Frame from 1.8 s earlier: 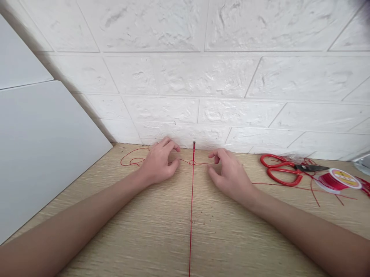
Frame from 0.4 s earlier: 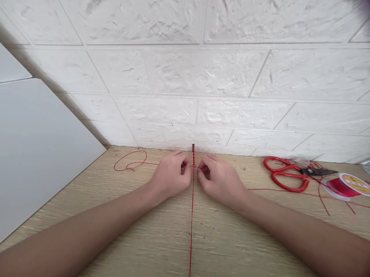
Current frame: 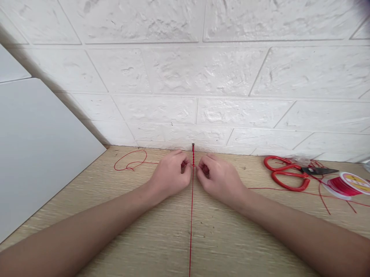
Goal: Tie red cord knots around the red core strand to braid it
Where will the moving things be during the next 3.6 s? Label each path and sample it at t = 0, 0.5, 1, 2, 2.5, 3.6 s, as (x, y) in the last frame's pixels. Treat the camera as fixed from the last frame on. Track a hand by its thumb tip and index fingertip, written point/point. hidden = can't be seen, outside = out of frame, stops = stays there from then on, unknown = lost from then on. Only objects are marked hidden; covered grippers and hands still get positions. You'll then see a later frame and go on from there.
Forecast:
left hand: (188, 165)/(188, 170) (188, 165)/(187, 170) (189, 166)/(184, 173) (189, 167)/(184, 176) (195, 171)/(187, 178) (195, 171)/(201, 155)
right hand: (202, 169)/(203, 172) (201, 168)/(201, 170) (199, 168)/(201, 171) (201, 168)/(203, 174) (201, 170)/(202, 168) (201, 177)/(201, 180)

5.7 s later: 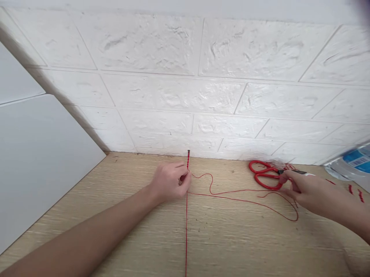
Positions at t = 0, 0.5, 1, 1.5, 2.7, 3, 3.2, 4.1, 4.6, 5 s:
left hand: (189, 174)/(181, 183) (183, 180)/(179, 184) (185, 179)/(177, 187) (186, 179)/(179, 187) (187, 179)/(179, 187) (185, 178)/(182, 182) (179, 182)/(183, 179) (184, 182)/(181, 185) (173, 153)/(168, 156) unknown

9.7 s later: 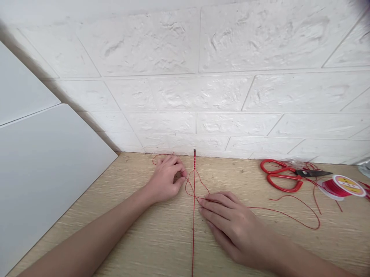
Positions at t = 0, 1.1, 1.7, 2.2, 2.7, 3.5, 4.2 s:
left hand: (182, 178)/(184, 178) (180, 173)/(183, 173) (185, 178)/(185, 180) (188, 182)/(186, 182) (189, 180)/(183, 182) (185, 183)/(188, 176) (185, 184)/(189, 181)
right hand: (213, 226)/(198, 215) (220, 196)/(220, 201) (219, 196)/(219, 202) (219, 197)/(219, 202) (219, 209)/(223, 217) (222, 222)/(218, 233) (219, 211)/(210, 215)

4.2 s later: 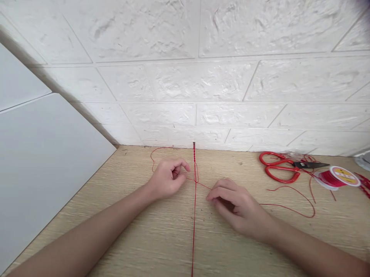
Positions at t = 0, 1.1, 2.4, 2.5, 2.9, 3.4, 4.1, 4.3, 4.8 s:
thin red knotting cord: (196, 172) (195, 172) (197, 165) (197, 164) (193, 164) stops
left hand: (183, 176)/(188, 173) (181, 173)/(178, 175) (177, 160)/(175, 164) (177, 160)/(175, 164) (178, 162)/(177, 166) (175, 157)/(178, 155) (189, 167)/(193, 160) (187, 166)/(191, 162) (186, 163)/(188, 166)
right hand: (217, 201)/(208, 205) (220, 191)/(212, 192) (220, 186)/(215, 179) (221, 186)/(215, 179) (225, 178)/(222, 175) (220, 182)/(214, 177) (199, 167)/(198, 168) (196, 168)/(197, 169) (200, 165)/(200, 168)

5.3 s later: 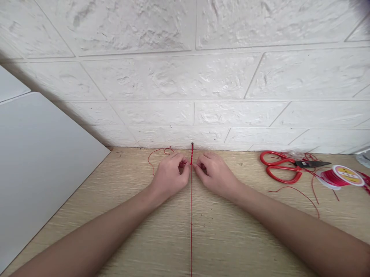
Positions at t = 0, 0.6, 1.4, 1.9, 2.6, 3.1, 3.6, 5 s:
left hand: (186, 164)/(186, 168) (186, 165)/(186, 169) (185, 166)/(182, 172) (185, 166)/(182, 172) (197, 180)/(190, 188) (190, 171)/(192, 174) (191, 170)/(193, 172) (183, 163)/(174, 171)
right hand: (197, 165)/(201, 172) (199, 164)/(202, 171) (200, 166)/(204, 171) (200, 166)/(204, 172) (196, 163)/(203, 174) (197, 173)/(200, 177) (201, 165)/(199, 168) (191, 196)/(217, 206)

